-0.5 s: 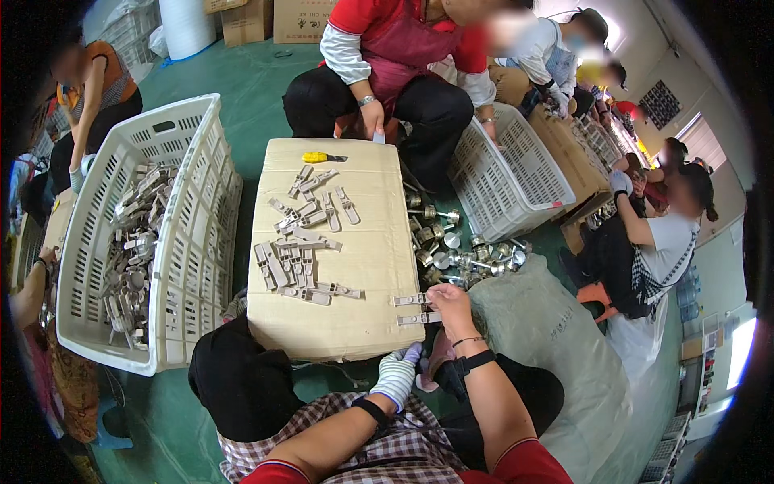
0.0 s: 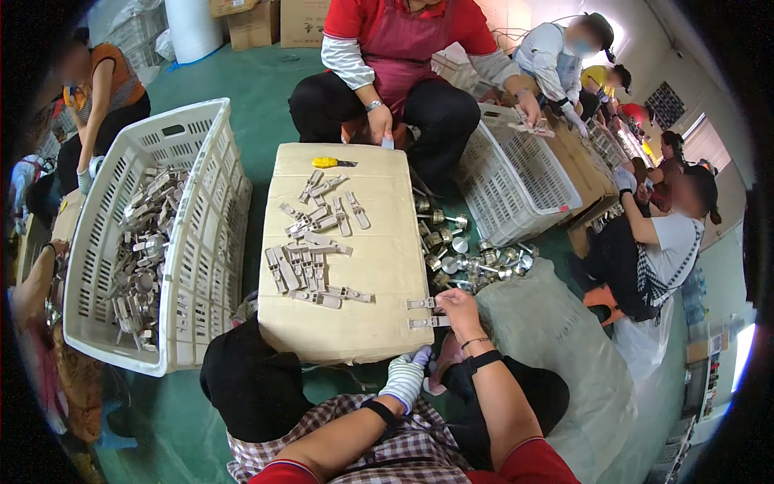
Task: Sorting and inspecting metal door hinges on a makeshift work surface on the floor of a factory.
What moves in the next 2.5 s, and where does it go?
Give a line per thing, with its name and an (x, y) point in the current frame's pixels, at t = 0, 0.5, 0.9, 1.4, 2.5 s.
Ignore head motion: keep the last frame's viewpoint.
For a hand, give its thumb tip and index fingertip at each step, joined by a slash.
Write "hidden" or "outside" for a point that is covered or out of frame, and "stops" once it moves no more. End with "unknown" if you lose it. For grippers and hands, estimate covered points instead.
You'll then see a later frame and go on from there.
silver metal hinge: (352, 294) (352, 294) (357, 300) (383, 294) (421, 285)
left hand: (428, 348)/(431, 346) (431, 349)/(433, 351) (433, 354)/(434, 361) (430, 349)/(434, 354) (431, 348)/(432, 349)
right hand: (437, 298)/(438, 298) (375, 292)/(373, 281) (360, 309)/(361, 294) (386, 290)/(385, 278) (435, 281)/(434, 276)

